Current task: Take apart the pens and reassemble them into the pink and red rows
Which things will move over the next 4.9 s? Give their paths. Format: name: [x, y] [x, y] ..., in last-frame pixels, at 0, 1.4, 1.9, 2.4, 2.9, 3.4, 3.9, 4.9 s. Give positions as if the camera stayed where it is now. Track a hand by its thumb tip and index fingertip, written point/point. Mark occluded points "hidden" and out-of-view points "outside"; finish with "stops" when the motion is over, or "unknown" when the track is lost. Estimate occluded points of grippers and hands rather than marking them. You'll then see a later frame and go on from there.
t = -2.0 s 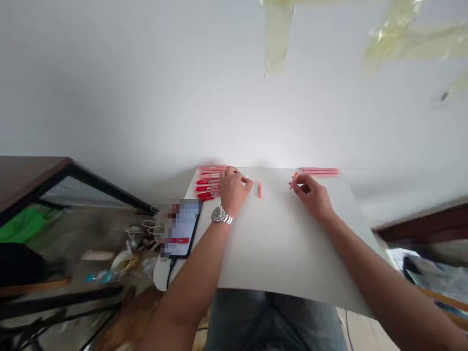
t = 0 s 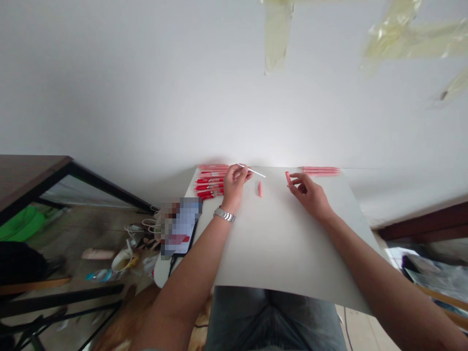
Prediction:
white pen refill: [254, 172] [266, 177] [266, 178] [256, 171] stops
pink pen upper barrel with clip: [290, 180] [283, 186] [283, 187] [293, 181] [299, 177] stops
left hand: [247, 168]/[245, 169] [264, 177]/[262, 177] [266, 177]/[264, 177] [251, 169]/[249, 170] [254, 171]/[250, 171] stops
right hand: [290, 187]/[290, 177] [288, 189]/[282, 186] [287, 190]/[281, 186] [291, 185]/[294, 184] [298, 181]/[305, 170] [297, 183]/[302, 174] [297, 182]/[304, 172] [298, 182]/[302, 170]

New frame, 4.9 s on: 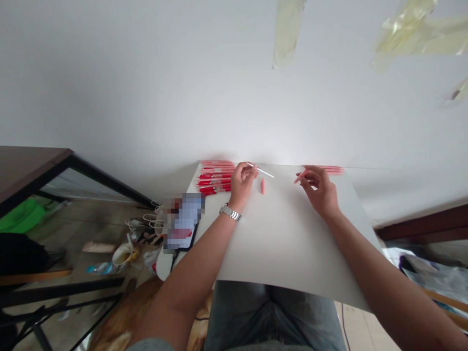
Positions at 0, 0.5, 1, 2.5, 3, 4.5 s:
white pen refill: [261, 171] [260, 171] [260, 171] [259, 171] [260, 172] [274, 178]
pink pen upper barrel with clip: [301, 176] [302, 175] [302, 175] [303, 175] [303, 176] [290, 186]
left hand: [258, 168]/[254, 169] [258, 168]/[254, 168] [258, 168]/[254, 168] [257, 168]/[254, 168] [258, 168]/[254, 168] [278, 181]/[275, 179]
right hand: [302, 180]/[305, 168] [303, 179]/[307, 168] [301, 179]/[308, 167] [303, 177]/[304, 174] [302, 178]/[303, 173] [292, 189]/[284, 183]

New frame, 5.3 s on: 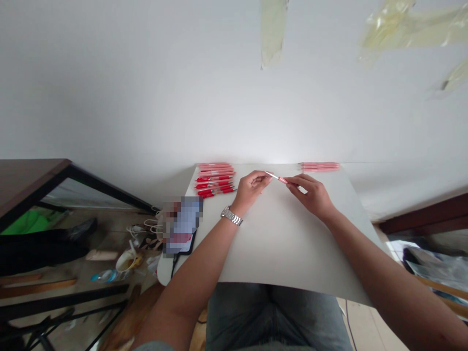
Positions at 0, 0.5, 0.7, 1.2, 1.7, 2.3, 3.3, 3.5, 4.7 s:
white pen refill: [273, 175] [281, 170] [281, 171] [280, 171] [277, 173] [275, 176] stops
pink pen lower barrel: [260, 186] [260, 186] [260, 187] [272, 185] stops
left hand: [272, 179]/[272, 177] [254, 184]/[257, 181] [256, 187]/[258, 183] [258, 186]/[259, 184] [256, 188]/[261, 185] [258, 174]/[254, 173] [261, 173]/[260, 172] [262, 173]/[260, 172] [266, 179]/[264, 176]

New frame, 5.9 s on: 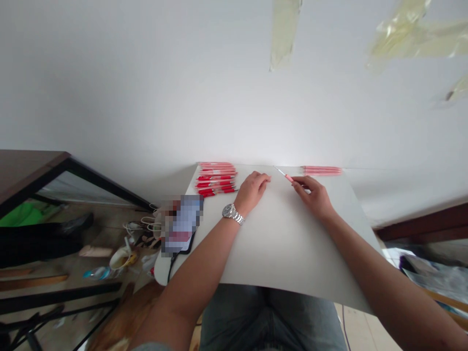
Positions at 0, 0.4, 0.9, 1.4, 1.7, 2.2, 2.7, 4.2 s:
white pen refill: [283, 174] [278, 178] [276, 180] [275, 180] [275, 178] hidden hidden hidden
pink pen lower barrel: [267, 179] [258, 172] [256, 168] [259, 170] [262, 170] [271, 177] stops
left hand: [268, 183]/[273, 182] [260, 170]/[256, 165] [255, 167]/[252, 167] [261, 170]/[256, 170] [263, 171]/[259, 171] [271, 177]/[267, 175] [272, 178]/[271, 178] [271, 177]/[273, 174]
right hand: [294, 184]/[291, 180] [290, 186]/[286, 183] [288, 188]/[284, 185] [288, 187]/[284, 185] [288, 188]/[284, 185] [288, 189]/[283, 186] [287, 189]/[282, 185] [289, 185]/[285, 187]

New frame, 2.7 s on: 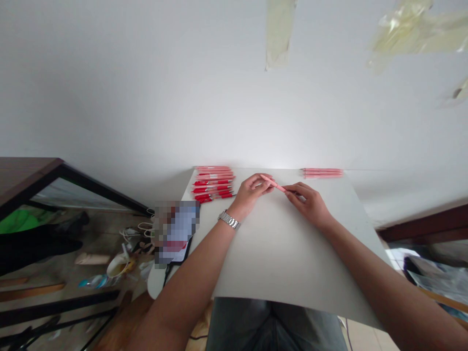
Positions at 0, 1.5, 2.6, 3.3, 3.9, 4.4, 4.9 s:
left hand: [271, 183]/[270, 182] [270, 181]/[272, 178] [266, 178]/[268, 172] [264, 177]/[267, 173] [266, 176]/[268, 172] [263, 176]/[266, 173] [265, 176]/[264, 175]
right hand: [287, 194]/[281, 189] [289, 189]/[285, 191] [289, 190]/[289, 187] [290, 190]/[290, 182] [292, 187]/[291, 190] [288, 191]/[291, 183] [291, 188]/[290, 193]

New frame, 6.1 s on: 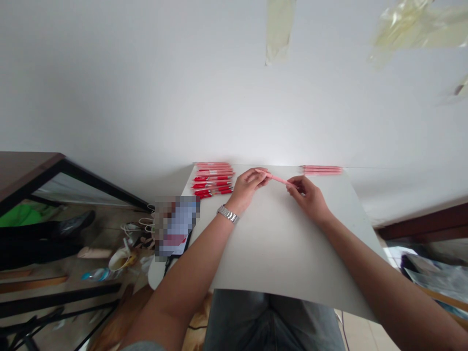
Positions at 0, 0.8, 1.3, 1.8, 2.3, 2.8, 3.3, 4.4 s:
pink pen upper barrel with clip: [290, 184] [290, 184] [288, 185] [286, 185] [286, 185] [288, 181] [289, 180] [301, 188]
pink pen lower barrel: [268, 175] [268, 175] [267, 177] [267, 175] [266, 175] [266, 174] [268, 176] [296, 207]
left hand: [266, 174]/[267, 173] [266, 174]/[266, 173] [266, 175]/[267, 174] [263, 174]/[260, 172] [264, 174]/[260, 174] [261, 173]/[260, 172] [262, 175]/[260, 174] [263, 179]/[260, 183]
right hand: [288, 186]/[289, 185] [289, 185]/[290, 185] [290, 186]/[289, 190] [288, 186]/[286, 188] [288, 187]/[286, 188] [290, 186]/[291, 179] [295, 182]/[295, 181] [305, 177]/[307, 174]

